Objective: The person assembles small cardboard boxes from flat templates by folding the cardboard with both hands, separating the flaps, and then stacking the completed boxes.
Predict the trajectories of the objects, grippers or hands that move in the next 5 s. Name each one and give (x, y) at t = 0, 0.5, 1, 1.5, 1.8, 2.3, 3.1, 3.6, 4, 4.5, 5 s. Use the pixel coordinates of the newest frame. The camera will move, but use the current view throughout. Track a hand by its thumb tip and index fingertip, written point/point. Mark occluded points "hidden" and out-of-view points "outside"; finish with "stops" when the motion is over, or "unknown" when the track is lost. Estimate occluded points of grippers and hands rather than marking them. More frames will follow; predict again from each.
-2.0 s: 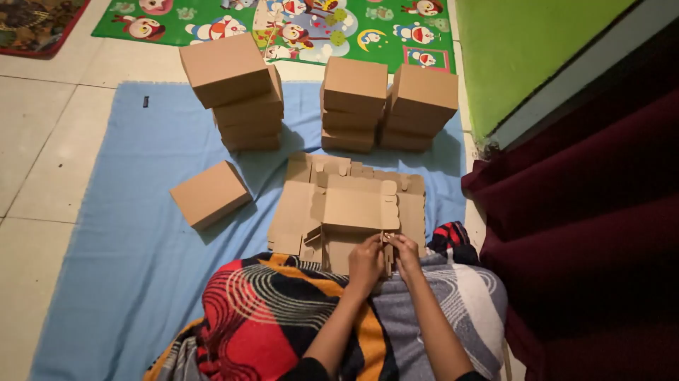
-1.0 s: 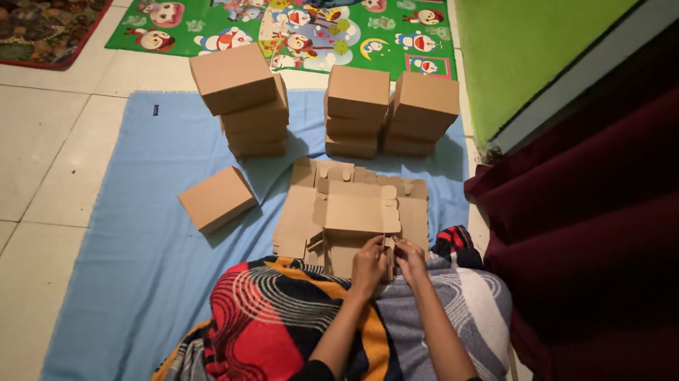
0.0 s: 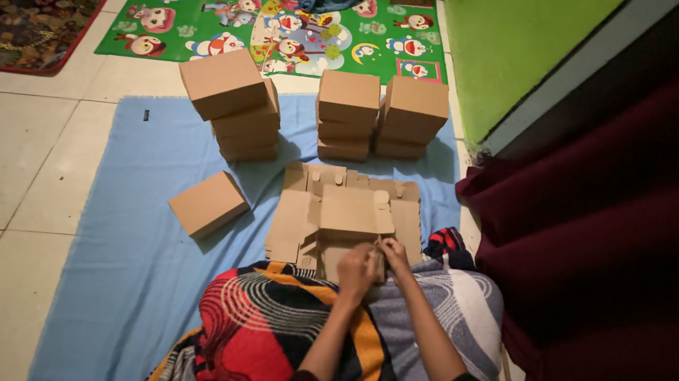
small brown cardboard box: (351, 235) (382, 227) (397, 232) (413, 240) (410, 244) (390, 231) stops
left hand: (373, 258)/(375, 250) (357, 242)/(340, 236) (365, 254)/(360, 241) (381, 267)/(382, 247) (382, 265)/(387, 249) (359, 249)/(361, 246) (349, 248)/(348, 245) (354, 247)/(353, 244) (356, 248)/(354, 243) (359, 248)/(355, 245) (354, 252)/(350, 238)
right hand: (379, 242)/(381, 244) (406, 252)/(415, 246) (374, 249)/(371, 228) (393, 240)/(400, 240) (412, 236)/(424, 228) (368, 249)/(365, 241) (366, 249)/(361, 240) (371, 248)/(366, 242) (366, 247)/(364, 241) (362, 250)/(364, 244) (364, 261)/(365, 242)

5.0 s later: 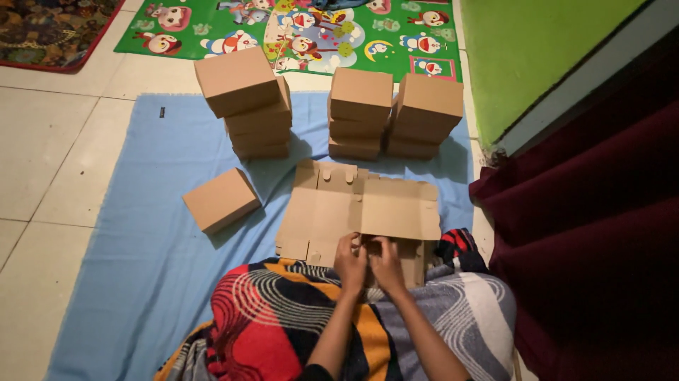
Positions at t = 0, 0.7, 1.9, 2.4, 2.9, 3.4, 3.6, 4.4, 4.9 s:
small brown cardboard box: (397, 232) (397, 229) (347, 242) (344, 242) (349, 243) (352, 241) (351, 238) (353, 240) (370, 241)
left hand: (362, 250)/(358, 235) (358, 250)/(362, 237) (373, 262)/(371, 261) (369, 269)/(371, 253) (376, 266)/(382, 260) (378, 262)/(384, 251) (379, 263)/(382, 256) (387, 264)/(388, 255) (348, 248)/(346, 246)
right hand: (373, 259)/(374, 240) (434, 237)/(443, 226) (388, 251)/(382, 243) (382, 256)/(379, 250) (384, 254)/(383, 257) (386, 253)/(387, 254) (388, 256)/(387, 256) (392, 256)/(394, 258) (403, 238)/(416, 245)

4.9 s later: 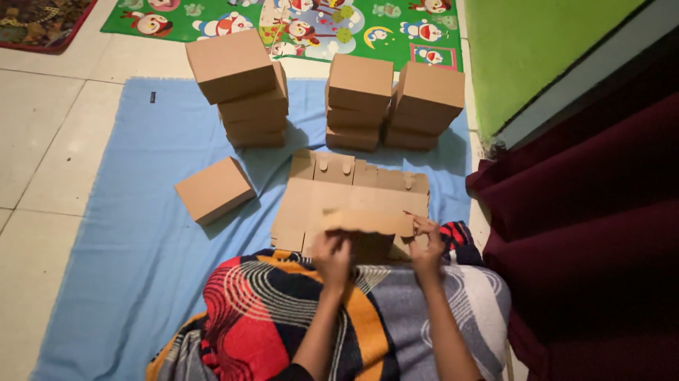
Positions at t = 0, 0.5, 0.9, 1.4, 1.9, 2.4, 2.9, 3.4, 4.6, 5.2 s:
small brown cardboard box: (369, 233) (381, 231) (383, 229) (392, 233) (393, 234) (392, 236) (394, 235) (392, 237) (379, 235) (374, 230)
left hand: (346, 239)/(344, 237) (339, 235)/(344, 227) (341, 232)/(349, 228) (350, 235)/(356, 234) (358, 236)/(362, 237) (356, 238)/(359, 239) (356, 237)/(359, 237) (359, 239)/(362, 240) (347, 240)/(349, 216) (340, 245)/(341, 215)
right hand: (403, 230)/(415, 237) (424, 228)/(431, 210) (361, 248)/(372, 236) (367, 237)/(369, 238) (371, 238)/(370, 236) (371, 247)/(369, 241) (378, 248)/(376, 242) (372, 248)/(370, 245) (409, 239)/(428, 216) (408, 246)/(402, 221)

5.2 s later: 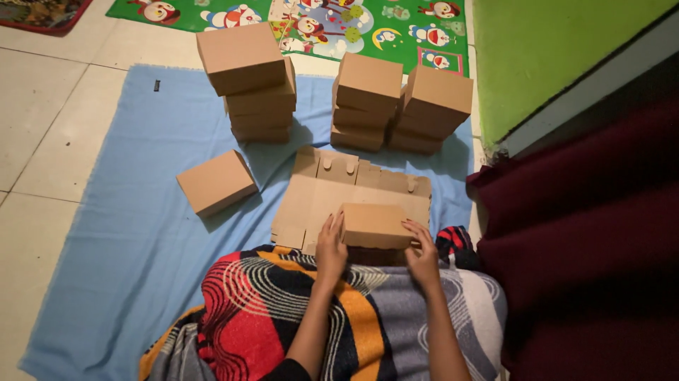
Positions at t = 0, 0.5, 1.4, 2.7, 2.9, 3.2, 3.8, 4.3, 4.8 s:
small brown cardboard box: (375, 231) (377, 233) (372, 231) (394, 214) (391, 215) (374, 218) (228, 174) (218, 174) (208, 172)
left hand: (340, 244)/(343, 214) (335, 231)/(340, 222) (353, 242)/(334, 229) (355, 264)/(343, 245) (327, 230)/(307, 214) (353, 221)/(330, 207) (223, 198)/(202, 206) (209, 189)/(204, 206) (183, 180)/(171, 192)
right hand: (408, 248)/(403, 224) (413, 237)/(418, 228) (402, 244)/(411, 231) (420, 229)/(418, 229) (416, 231)/(416, 230) (401, 234)/(405, 220) (394, 237)/(391, 231) (391, 239)/(389, 231) (391, 243)/(390, 234)

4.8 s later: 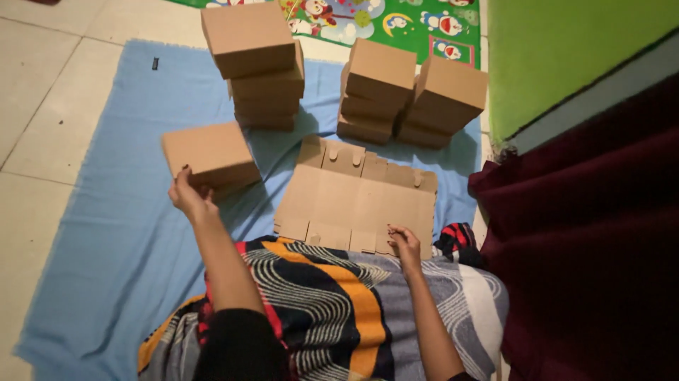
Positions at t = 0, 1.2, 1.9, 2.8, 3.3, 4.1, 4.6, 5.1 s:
flat cardboard box template: (356, 202) (356, 202) (368, 198) (391, 192) (426, 202) (371, 189) (374, 182) (364, 203)
left hand: (184, 161)/(171, 173) (315, 217)/(284, 199) (308, 209)/(299, 201) (302, 201)/(300, 199) (348, 235)/(347, 215) (314, 205)/(314, 200) (335, 215)/(336, 211) (353, 242)/(338, 240)
right hand: (391, 232)/(390, 224) (403, 235)/(426, 232) (395, 228)/(413, 224) (421, 221)/(434, 215) (472, 215)/(468, 232) (394, 188)/(398, 195) (380, 200)/(386, 201) (372, 235)/(371, 239)

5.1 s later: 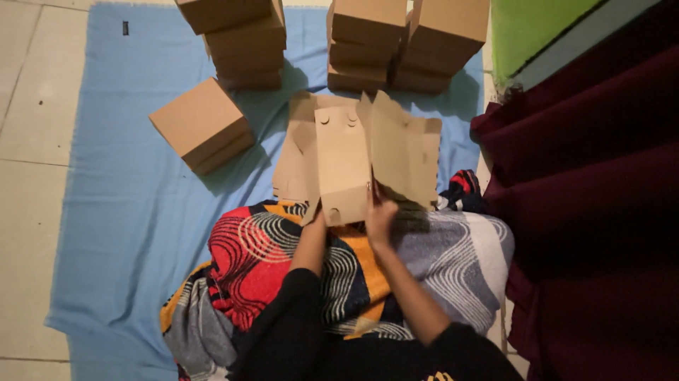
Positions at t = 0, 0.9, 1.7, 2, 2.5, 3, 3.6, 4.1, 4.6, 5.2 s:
flat cardboard box template: (363, 159) (358, 154) (355, 148) (353, 149) (354, 150) (359, 123) (378, 143) (351, 129) stops
left hand: (354, 201)/(339, 201) (361, 197)/(341, 195) (358, 194)/(338, 195) (357, 194)/(340, 195) (357, 200)/(340, 201) (346, 202)/(341, 159) (371, 186)/(350, 145) (344, 175)/(341, 178) (376, 193)/(354, 158) (382, 181)/(381, 179)
right hand: (373, 192)/(373, 195) (364, 113)/(359, 85) (343, 125)/(343, 125) (342, 134)/(339, 120) (334, 136)/(331, 127) (424, 130)/(426, 107) (411, 102)/(390, 107) (405, 164)/(409, 149) (398, 176)/(400, 176) (395, 178)/(399, 177)

